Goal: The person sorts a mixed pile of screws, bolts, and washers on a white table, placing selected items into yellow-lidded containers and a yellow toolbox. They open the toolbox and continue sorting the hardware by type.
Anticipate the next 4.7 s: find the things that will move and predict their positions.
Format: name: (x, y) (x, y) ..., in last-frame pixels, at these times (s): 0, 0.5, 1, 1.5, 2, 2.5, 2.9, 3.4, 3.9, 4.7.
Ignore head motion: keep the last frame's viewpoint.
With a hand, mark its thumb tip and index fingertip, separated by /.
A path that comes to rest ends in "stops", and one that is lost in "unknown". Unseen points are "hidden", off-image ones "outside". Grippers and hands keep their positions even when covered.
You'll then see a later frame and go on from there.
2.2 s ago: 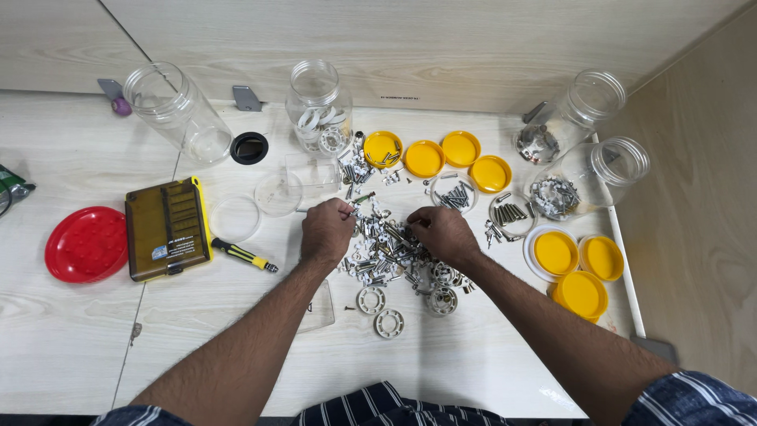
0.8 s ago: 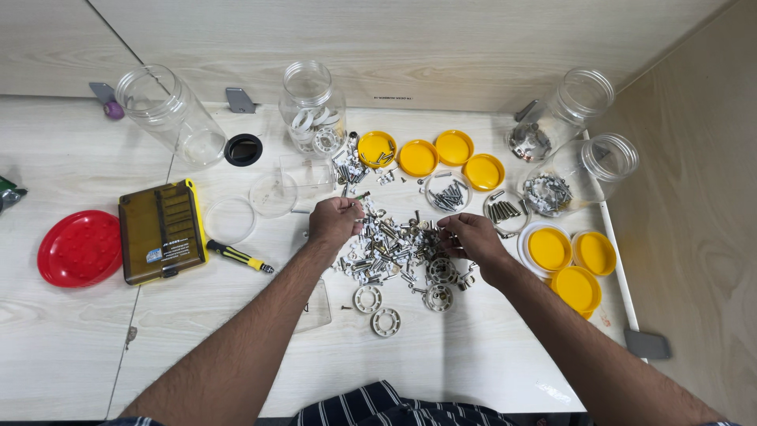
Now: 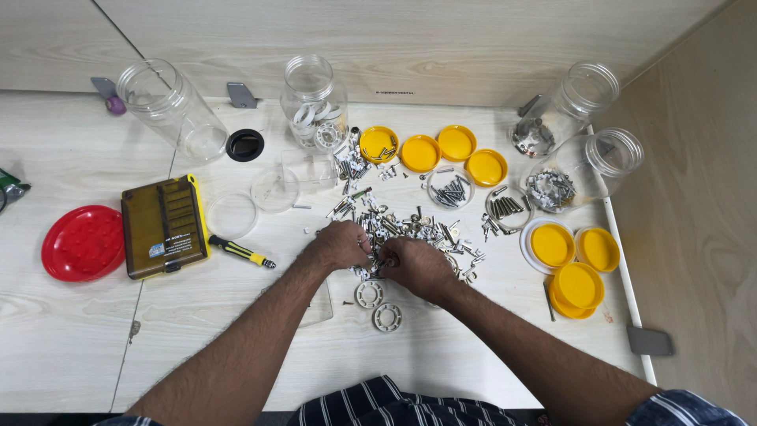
handful of silver screws: hidden hidden hidden hidden (342, 226) (352, 223) (360, 220) (370, 217) (380, 211) (385, 217)
left hand: (365, 270)/(361, 257) (366, 254)/(357, 249) (368, 246)/(359, 243) (360, 244)/(353, 242) (347, 214)/(351, 221) (346, 215)/(345, 222) (359, 217)/(346, 221) (372, 195)/(377, 202) (373, 186)/(390, 190) (393, 199)/(394, 199)
right hand: (383, 274)/(387, 262) (381, 264)/(382, 255) (374, 253)/(373, 248) (367, 260)/(372, 252) (374, 249)/(383, 246) (398, 219)/(394, 219) (396, 229)/(393, 227) (413, 208)/(407, 205) (419, 193)/(414, 189) (446, 198)/(448, 198)

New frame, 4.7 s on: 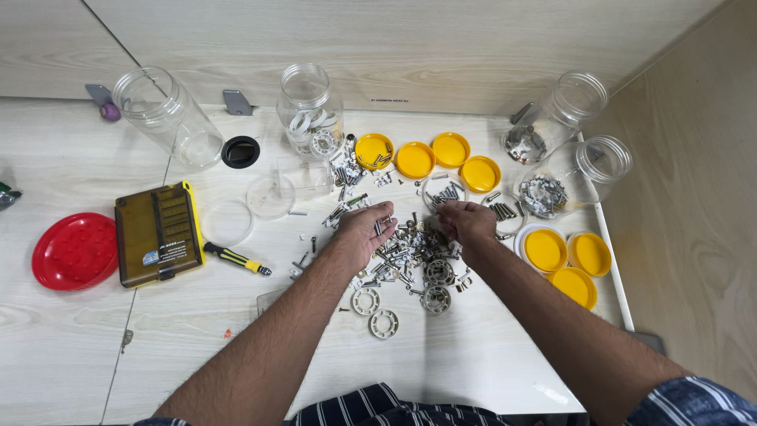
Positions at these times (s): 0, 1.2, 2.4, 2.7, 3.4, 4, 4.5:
right hand: (441, 207)/(442, 207) (403, 213)/(401, 211) (435, 204)/(436, 204) (397, 220)/(396, 224) (441, 214)/(443, 216) (425, 211)/(427, 210) (407, 220)/(407, 222)

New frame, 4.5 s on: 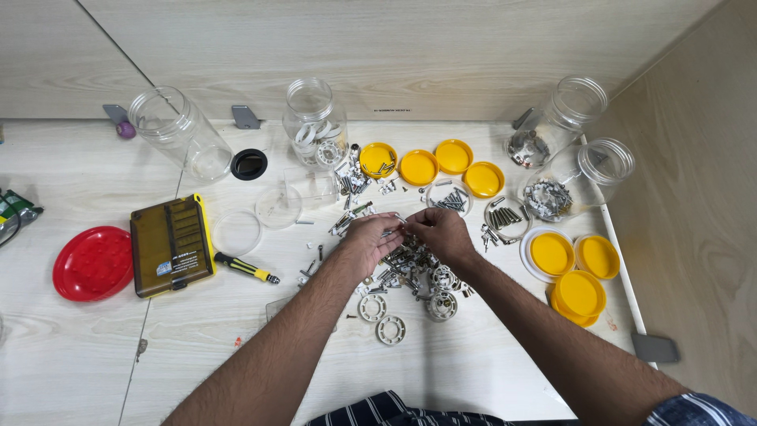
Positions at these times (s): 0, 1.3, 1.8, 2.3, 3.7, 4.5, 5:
left hand: (395, 220)/(397, 218) (394, 215)/(398, 223) (394, 220)/(398, 227) (381, 234)/(390, 219) (390, 219)/(393, 222) (362, 232)/(354, 224) (350, 236)/(348, 227)
right hand: (408, 226)/(408, 228) (409, 223)/(405, 221) (415, 218)/(415, 222) (452, 203)/(454, 206) (412, 230)/(413, 233) (450, 217)/(450, 215) (420, 265)/(426, 237)

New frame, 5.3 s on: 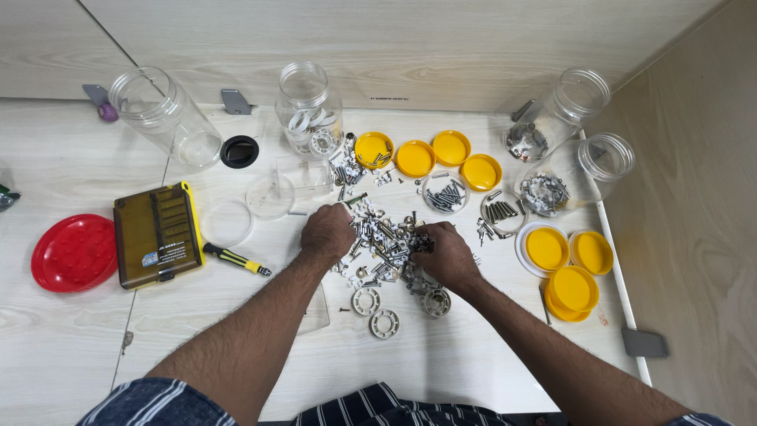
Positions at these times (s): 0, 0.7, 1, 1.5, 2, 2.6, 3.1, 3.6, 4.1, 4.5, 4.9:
small bunch of metal bolts: hidden (407, 227) (404, 225) (410, 241) (409, 241) (405, 240) (406, 236) (400, 233) (399, 240) (405, 246) (397, 240)
left hand: (348, 231)/(345, 222) (386, 222)/(378, 221) (403, 230)/(398, 220) (312, 219)/(320, 205) (313, 221)/(321, 209) (398, 228)/(399, 218) (403, 240)/(405, 228) (407, 245)/(399, 222) (405, 248)/(403, 242) (402, 252)/(398, 250) (402, 245)/(398, 241)
right hand: (415, 260)/(421, 232) (409, 229)/(410, 226) (410, 220)/(403, 225) (413, 224)/(408, 230) (407, 226)/(407, 233) (412, 224)/(407, 230) (415, 225)/(403, 233) (417, 229)/(408, 225) (416, 231)/(407, 236) (414, 249)/(400, 240) (414, 236)/(405, 238)

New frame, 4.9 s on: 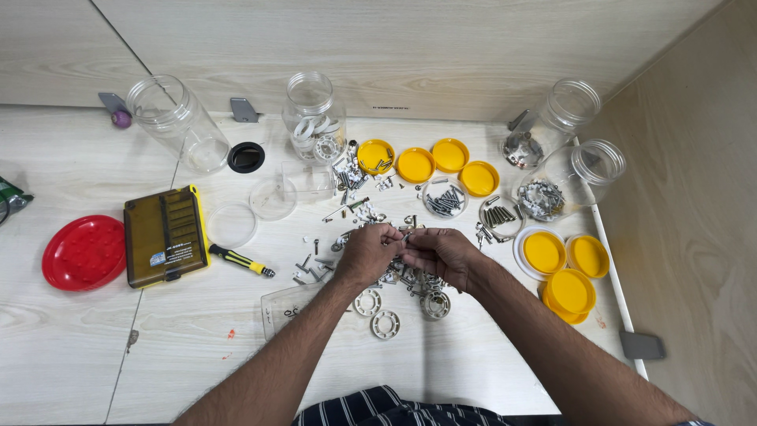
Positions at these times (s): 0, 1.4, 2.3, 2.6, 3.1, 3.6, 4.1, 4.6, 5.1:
small bunch of metal bolts: (397, 240) (368, 215) (392, 221) (398, 228) (393, 232) (395, 232) (398, 240) hidden hidden
left hand: (402, 245)/(398, 241) (374, 213)/(373, 212) (392, 221)/(391, 219) (399, 230)/(398, 229) (397, 234)/(394, 234) (395, 241)/(396, 231) (400, 254)/(397, 239) (382, 258)/(376, 243) (387, 294)/(368, 238)
right hand: (414, 236)/(406, 238) (390, 170)/(392, 172) (397, 208)/(392, 211) (413, 225)/(410, 230) (451, 209)/(452, 208) (437, 215)/(435, 215) (429, 235)/(428, 240) (456, 205)/(456, 208) (448, 288)/(466, 249)

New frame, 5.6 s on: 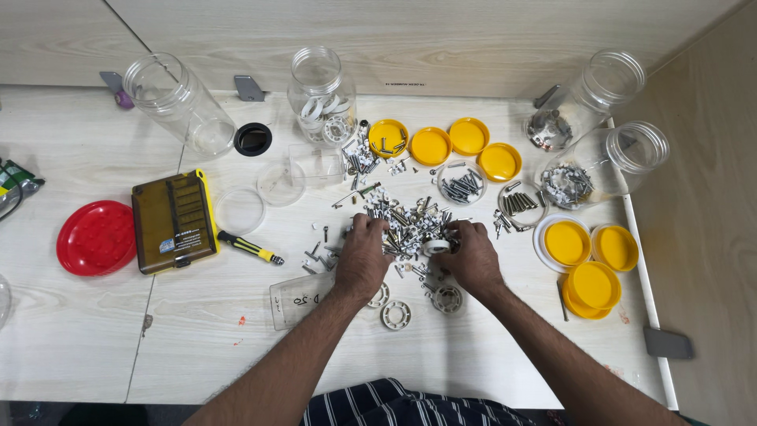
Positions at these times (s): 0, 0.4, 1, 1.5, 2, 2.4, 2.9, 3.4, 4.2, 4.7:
left hand: (393, 261)/(385, 227) (395, 253)/(385, 232) (394, 249)/(384, 246) (397, 244)/(393, 236) (385, 215)/(372, 188) (376, 223)/(378, 202) (385, 220)/(378, 203) (388, 217)/(385, 205) (394, 219)/(387, 211) (419, 219)/(419, 210)
right hand: (435, 259)/(452, 227) (426, 246)/(432, 216) (410, 258)/(418, 237) (402, 240)/(402, 237) (422, 218)/(417, 225) (422, 219)/(416, 225) (418, 219)/(415, 226) (419, 223)/(414, 226) (422, 221)/(416, 221) (427, 209)/(422, 219)

